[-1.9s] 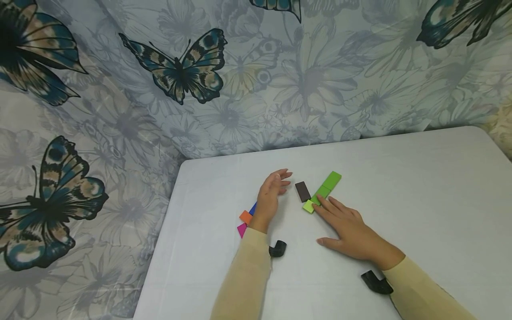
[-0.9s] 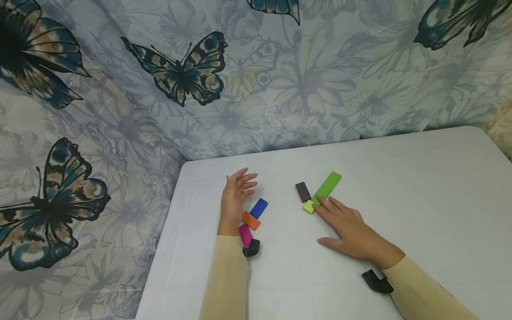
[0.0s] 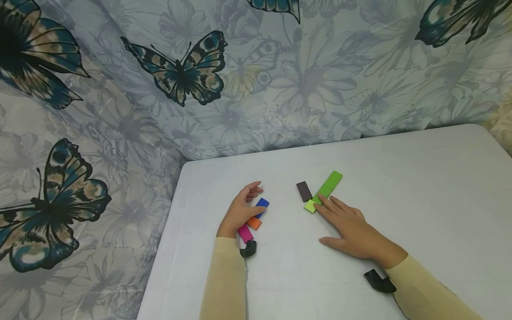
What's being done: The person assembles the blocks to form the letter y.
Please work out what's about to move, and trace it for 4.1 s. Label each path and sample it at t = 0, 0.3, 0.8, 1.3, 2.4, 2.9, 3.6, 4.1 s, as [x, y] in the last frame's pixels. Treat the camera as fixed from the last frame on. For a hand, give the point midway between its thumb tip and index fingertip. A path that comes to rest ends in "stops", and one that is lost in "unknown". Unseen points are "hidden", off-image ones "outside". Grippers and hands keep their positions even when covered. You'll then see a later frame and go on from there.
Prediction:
blue block: [261, 207] [257, 198] [257, 200] [257, 194] [268, 187] [278, 182] [284, 175] [288, 174]
left hand: [270, 195] [269, 194] [266, 200] [266, 193] [276, 185] [286, 180] [291, 175] [295, 174]

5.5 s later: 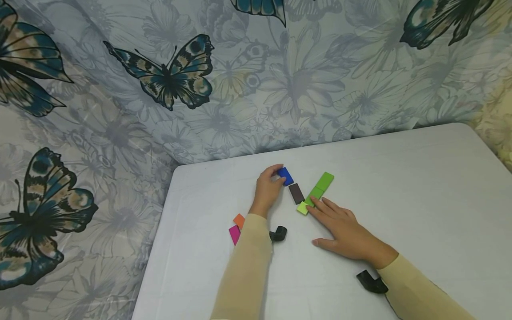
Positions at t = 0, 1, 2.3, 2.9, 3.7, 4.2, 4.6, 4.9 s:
left hand: [291, 171] [295, 172] [243, 166] [227, 183] [239, 209] [254, 219] stops

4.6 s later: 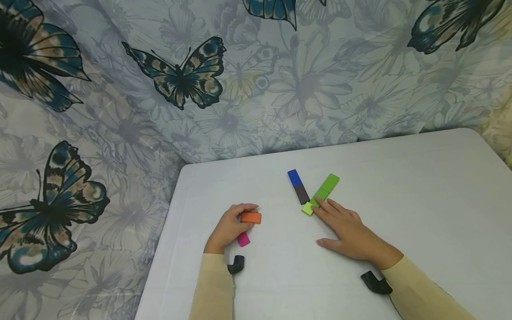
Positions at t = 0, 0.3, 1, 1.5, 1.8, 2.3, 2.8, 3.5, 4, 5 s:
orange block: [251, 218] [251, 216] [251, 210] [257, 206] [264, 205] [276, 208] [287, 216] [294, 222] [298, 221] [300, 222]
left hand: [262, 217] [262, 216] [261, 210] [269, 205] [274, 204] [286, 206] [297, 213] [295, 220] [299, 220] [302, 221]

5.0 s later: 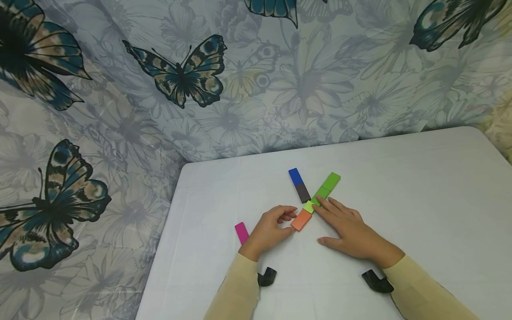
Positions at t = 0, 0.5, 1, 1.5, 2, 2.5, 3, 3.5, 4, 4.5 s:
magenta block: [242, 233] [242, 233] [242, 233] [242, 233] [242, 233] [242, 233] [242, 233] [245, 238] [254, 237] [253, 227]
left hand: [303, 220] [304, 219] [300, 210] [277, 196] [245, 194] [229, 202] [238, 215] [249, 226] [261, 230] [262, 225]

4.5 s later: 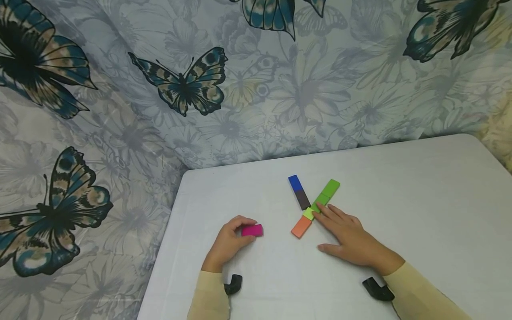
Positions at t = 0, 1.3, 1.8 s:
magenta block: [252, 230] [274, 237] [285, 242]
left hand: [262, 232] [285, 236] [295, 241]

